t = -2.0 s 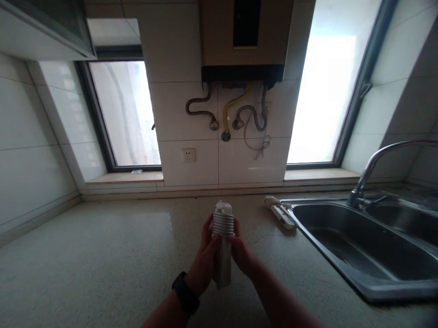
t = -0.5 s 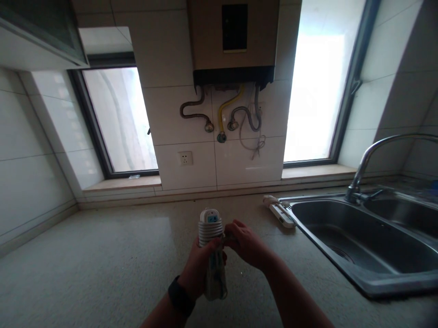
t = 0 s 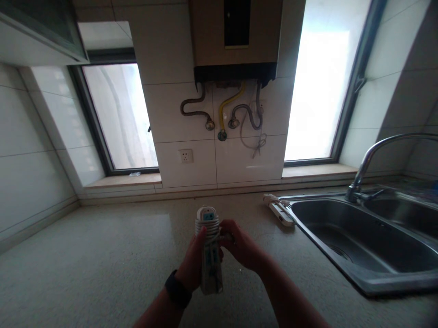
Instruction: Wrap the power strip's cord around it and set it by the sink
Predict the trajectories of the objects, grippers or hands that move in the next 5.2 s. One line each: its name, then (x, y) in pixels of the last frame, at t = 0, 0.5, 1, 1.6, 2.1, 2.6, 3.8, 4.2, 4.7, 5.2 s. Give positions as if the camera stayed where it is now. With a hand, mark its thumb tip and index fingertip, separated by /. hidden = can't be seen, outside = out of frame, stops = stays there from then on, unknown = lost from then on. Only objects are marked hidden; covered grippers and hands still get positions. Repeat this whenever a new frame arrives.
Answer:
white power strip with wrapped cord: (209, 250) (212, 253) (215, 252) (215, 250) (212, 248) (208, 237) (216, 229) (217, 237) (213, 254) (213, 242)
left hand: (204, 228)/(218, 238) (206, 231)/(221, 235) (207, 236)/(210, 225) (205, 235)/(207, 223) (204, 229)/(213, 222) (201, 226)/(199, 219) (210, 230)/(207, 219) (213, 232)/(211, 219) (216, 245)/(218, 230) (188, 217)/(203, 217)

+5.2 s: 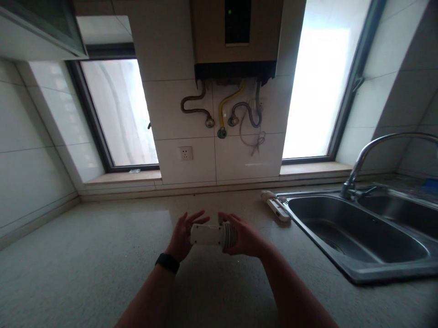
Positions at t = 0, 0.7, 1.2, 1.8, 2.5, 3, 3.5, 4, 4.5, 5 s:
white power strip with wrapped cord: (213, 236) (250, 211) (292, 233) (311, 242) (311, 239) (308, 235) (308, 236) (307, 236) (303, 237) (302, 234)
left hand: (188, 213)/(203, 212) (209, 236)/(211, 232) (212, 245)/(213, 230) (213, 247)/(216, 237) (231, 265)/(230, 267) stops
right hand: (227, 254)/(220, 214) (250, 224)/(257, 213) (299, 257)/(307, 238) (326, 253)/(327, 243) (316, 252)/(321, 239) (311, 253)/(321, 234) (312, 255)/(324, 236) (315, 258)/(322, 237) (314, 258)/(318, 236) (307, 253)/(315, 233)

